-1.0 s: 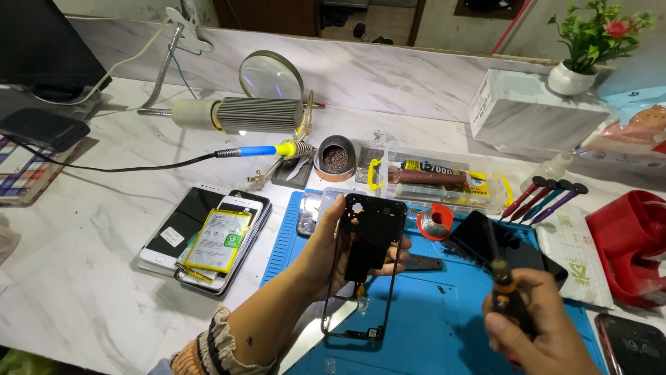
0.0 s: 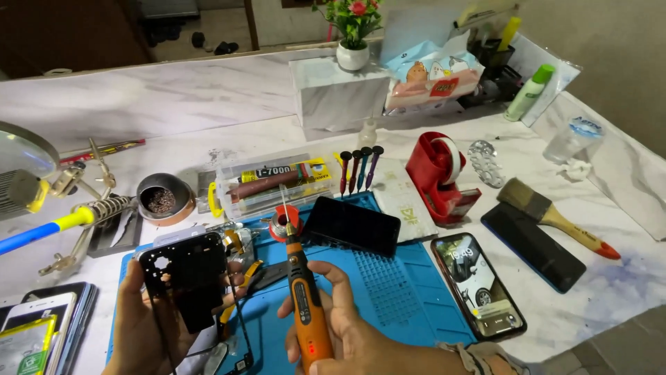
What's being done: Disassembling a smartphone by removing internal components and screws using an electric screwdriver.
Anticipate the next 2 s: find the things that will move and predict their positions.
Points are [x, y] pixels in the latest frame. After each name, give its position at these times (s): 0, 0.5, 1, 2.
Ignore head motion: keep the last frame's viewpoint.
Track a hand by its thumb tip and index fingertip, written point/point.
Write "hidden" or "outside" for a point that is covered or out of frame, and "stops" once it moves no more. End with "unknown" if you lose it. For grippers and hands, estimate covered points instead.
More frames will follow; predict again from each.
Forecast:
black phone midframe: [195, 302] [194, 301] [178, 298] [153, 294]
orange and black electric screwdriver: [308, 312] [308, 304] [334, 341] [394, 307]
left hand: [136, 257]/[214, 250] [135, 260]/[213, 250] [104, 260]/[188, 238] [64, 266]/[163, 233]
right hand: [306, 359]/[307, 265] [304, 351]/[302, 270] [353, 362]/[325, 326] [411, 274]/[375, 311]

